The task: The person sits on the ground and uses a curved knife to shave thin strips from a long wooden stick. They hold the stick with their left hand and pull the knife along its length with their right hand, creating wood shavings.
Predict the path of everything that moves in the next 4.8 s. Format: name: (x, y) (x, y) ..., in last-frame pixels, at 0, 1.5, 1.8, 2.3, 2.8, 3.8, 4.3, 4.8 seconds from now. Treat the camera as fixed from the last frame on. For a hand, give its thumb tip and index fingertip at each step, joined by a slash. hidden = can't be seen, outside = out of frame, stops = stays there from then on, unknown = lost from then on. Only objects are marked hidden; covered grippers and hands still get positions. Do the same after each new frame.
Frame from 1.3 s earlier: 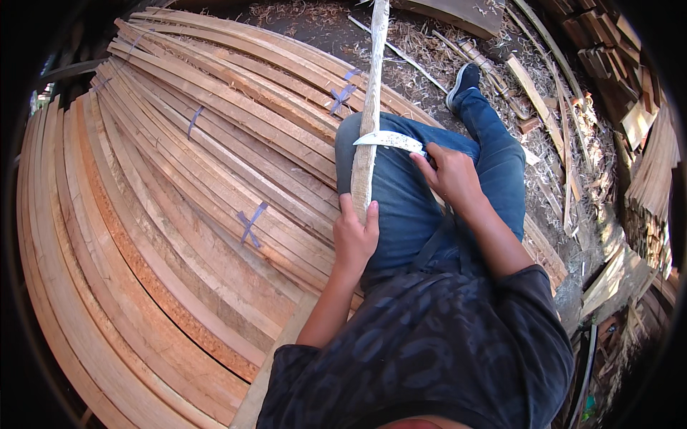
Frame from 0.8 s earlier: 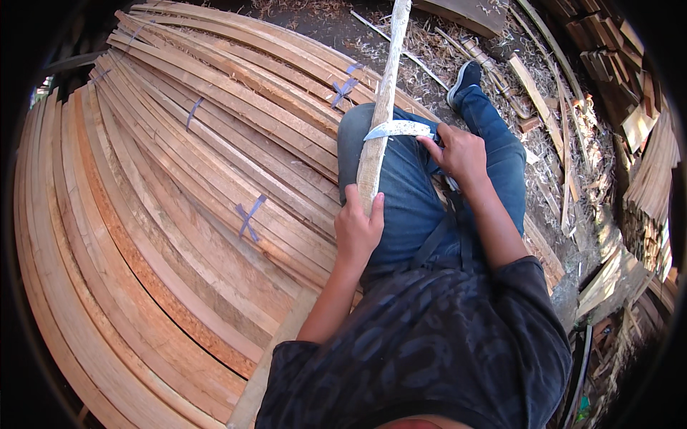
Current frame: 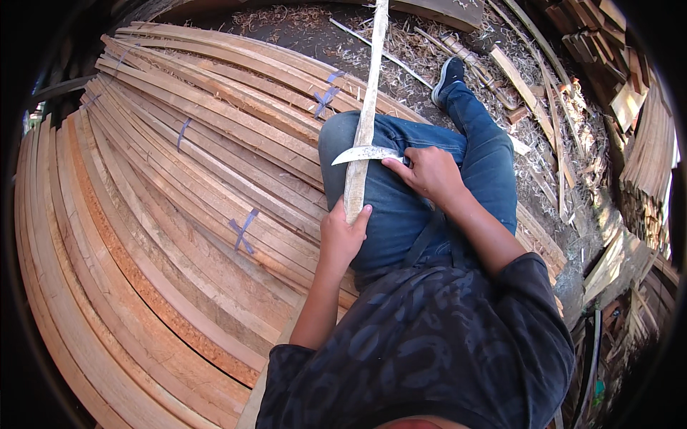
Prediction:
curved knife: (376, 153) (388, 141) (448, 70) (384, 138) (426, 117) (412, 80) (383, 123) (375, 132)
left hand: (368, 206)/(360, 206) (372, 206)/(356, 204) (371, 207)/(355, 204) (371, 203)/(357, 204) (368, 209)/(357, 208) (367, 215)/(363, 216) (351, 222)/(342, 219) (356, 215)/(346, 210)
right hand: (385, 165)/(415, 170) (398, 150)/(428, 160) (453, 78)/(473, 102) (388, 148)/(423, 147) (436, 127)/(459, 144) (419, 91)/(443, 112) (386, 132)/(420, 136) (382, 143)/(413, 142)

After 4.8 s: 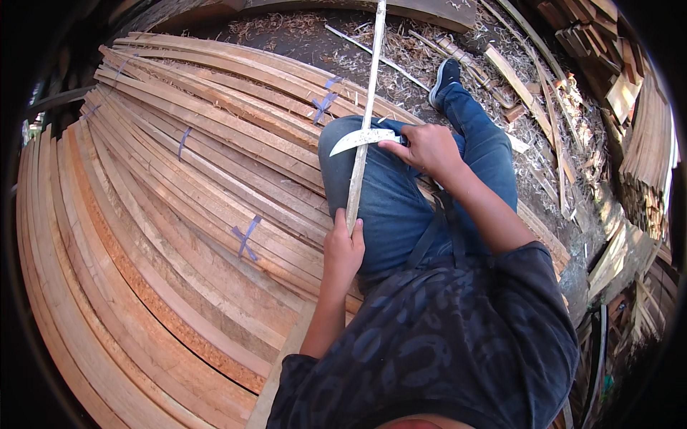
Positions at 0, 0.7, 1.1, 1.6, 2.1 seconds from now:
long pale wooden stick: (367, 118) (366, 108) (373, 106) stops
curved knife: (374, 136) (381, 107) (372, 125) (419, 97) (415, 115)
left hand: (358, 219)/(348, 215) (360, 215)/(345, 201) (359, 214)/(348, 203) (361, 213)/(352, 208) (355, 225)/(343, 223)
right hand: (380, 146)/(411, 144) (385, 120)/(411, 123) (378, 134)/(403, 130) (425, 106)/(437, 125) (421, 126)/(432, 135)

